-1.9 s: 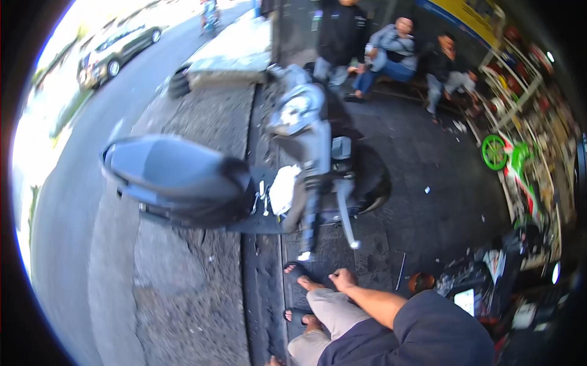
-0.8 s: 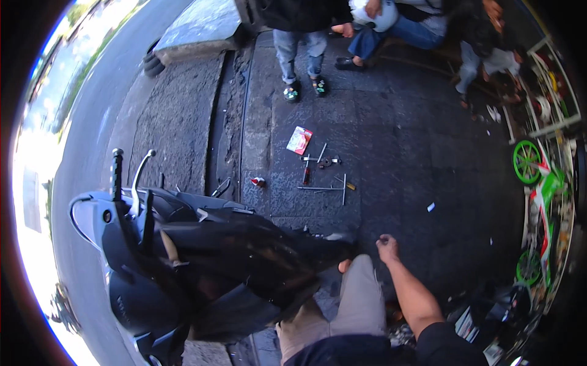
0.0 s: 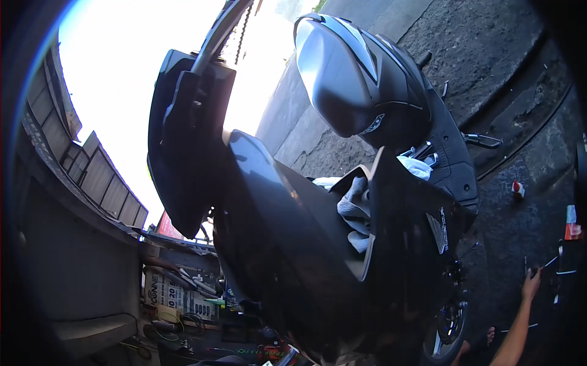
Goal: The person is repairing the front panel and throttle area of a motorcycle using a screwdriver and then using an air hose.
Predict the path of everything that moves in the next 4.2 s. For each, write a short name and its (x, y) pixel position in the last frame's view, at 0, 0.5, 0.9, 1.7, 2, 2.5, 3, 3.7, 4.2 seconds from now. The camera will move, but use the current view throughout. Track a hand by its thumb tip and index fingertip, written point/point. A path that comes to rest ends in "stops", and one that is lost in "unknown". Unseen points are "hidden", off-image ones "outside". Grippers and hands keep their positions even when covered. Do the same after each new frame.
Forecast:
red-and-black-handled screwdriver: (528, 272) hidden outside hidden hidden (247, 302) (244, 230) (241, 224) (261, 241)
black scooter handlebar with speedometer: (188, 137) (188, 137) (188, 137) (188, 137) (188, 137) (188, 137) (188, 137) (188, 137) (180, 165)
left hand: (260, 349)/(258, 350) (302, 341)/(301, 340) (329, 329)/(330, 326) (340, 337)/(340, 337) (336, 287)/(335, 287) (301, 226)/(308, 229) (260, 214)/(266, 227) (257, 229)/(272, 234) (210, 229)/(232, 233)

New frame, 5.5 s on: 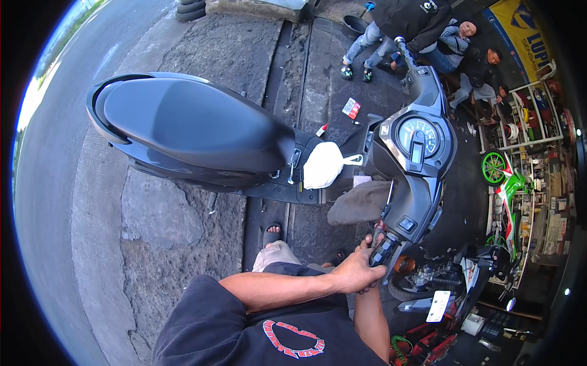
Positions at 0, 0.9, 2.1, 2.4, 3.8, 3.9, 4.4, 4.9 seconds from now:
left hand: (384, 266)/(378, 263) (382, 267)/(376, 266) (381, 265)/(375, 265) (366, 225)/(363, 235) (392, 186)/(385, 191) (392, 187)/(385, 190) (394, 182)/(386, 186) (393, 179)/(390, 181)
right hand: (379, 231)/(369, 220) (384, 237)/(374, 225) (381, 241)/(371, 225) (358, 233)/(368, 226) (369, 233)/(362, 233) (368, 234)/(361, 233) (371, 234)/(364, 229) (359, 233)/(362, 228)

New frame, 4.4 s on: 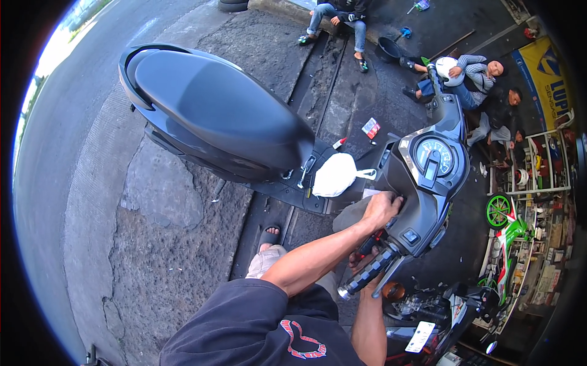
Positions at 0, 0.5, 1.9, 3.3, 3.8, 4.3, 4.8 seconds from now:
red-and-black-handled screwdriver: (374, 237) (379, 236) (351, 269) (456, 271) (472, 214) (457, 135) (426, 117)
left hand: (402, 200)/(394, 203) (402, 197)/(398, 199) (384, 190)/(389, 197) (353, 268)/(345, 268) (412, 218)/(403, 222) (434, 214)/(433, 216) (438, 195)/(437, 194)
right hand: (372, 247)/(365, 241) (360, 245)/(363, 241) (341, 289)/(355, 286) (457, 274)/(452, 275) (473, 215)/(471, 216) (460, 138)/(457, 135) (432, 115)/(426, 117)

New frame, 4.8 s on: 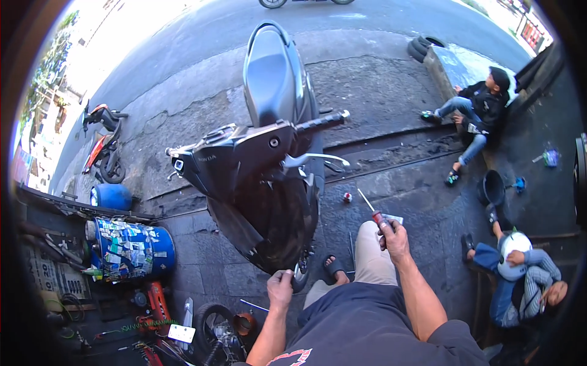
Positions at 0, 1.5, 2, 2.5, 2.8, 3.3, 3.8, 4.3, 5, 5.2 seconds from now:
red-and-black-handled screwdriver: (377, 217) (302, 165) (300, 165) (298, 167) (298, 163) (301, 160) (303, 172) (302, 160) (303, 162) (304, 167)
left hand: (288, 271)/(293, 274) (340, 105)/(338, 110) (341, 104)/(339, 108) (341, 103)/(339, 104) (339, 103)/(338, 105) (348, 93)/(344, 103) (304, 197)/(312, 188) (272, 176)/(280, 169) stops
right hand: (383, 222)/(381, 222) (315, 156)/(311, 169) (311, 155)/(308, 170) (305, 160)/(306, 171) (305, 157)/(303, 161) (313, 152)/(310, 156) (317, 159)/(318, 165) (323, 154)/(315, 149) (318, 153)/(314, 158) (324, 161)/(319, 165)

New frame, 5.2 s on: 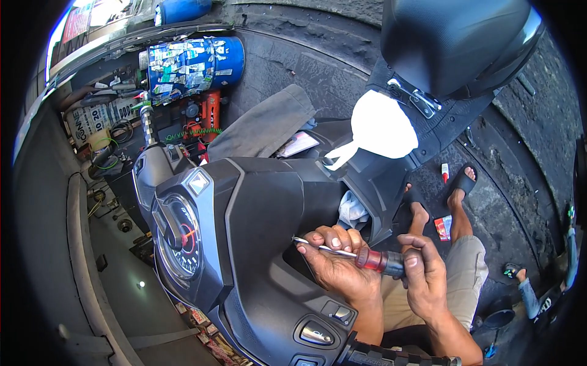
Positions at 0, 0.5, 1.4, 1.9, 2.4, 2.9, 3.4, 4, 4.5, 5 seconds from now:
red-and-black-handled screwdriver: (364, 258) (366, 252) (367, 251) (495, 214) (550, 243) hidden (538, 93) (505, 101) (508, 134) (504, 146)
left hand: (296, 245)/(319, 240) (294, 244)/(316, 239) (291, 238)/(304, 229) (304, 230)/(311, 226) (313, 227)/(316, 222) (323, 199)/(316, 204) (315, 240)/(320, 228) (301, 242)/(303, 246) (300, 249)/(313, 243) (329, 267)/(333, 257)
right hand: (397, 273)/(405, 240) (410, 260)/(413, 232) (400, 271)/(407, 242) (510, 238)/(516, 209) (556, 253)/(561, 240) unknown

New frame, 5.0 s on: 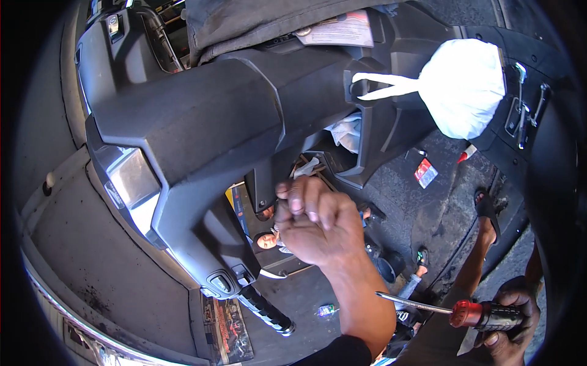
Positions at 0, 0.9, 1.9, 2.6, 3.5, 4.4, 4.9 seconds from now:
red-and-black-handled screwdriver: (461, 314) (506, 237) (334, 166) (310, 151) (305, 197) (319, 134) (325, 110)
left hand: (280, 192)/(285, 198) (467, 113)/(483, 103) (294, 185)/(309, 160) (277, 172)/(276, 150) (291, 244)/(263, 233) (319, 187)/(305, 163) (339, 98)/(346, 70)
right hand: (489, 337)/(499, 299) (516, 259)/(528, 239) (366, 174)/(361, 142) (342, 157)/(333, 125) (323, 153)/(312, 127) (348, 85)/(339, 60) (287, 160)/(282, 115)

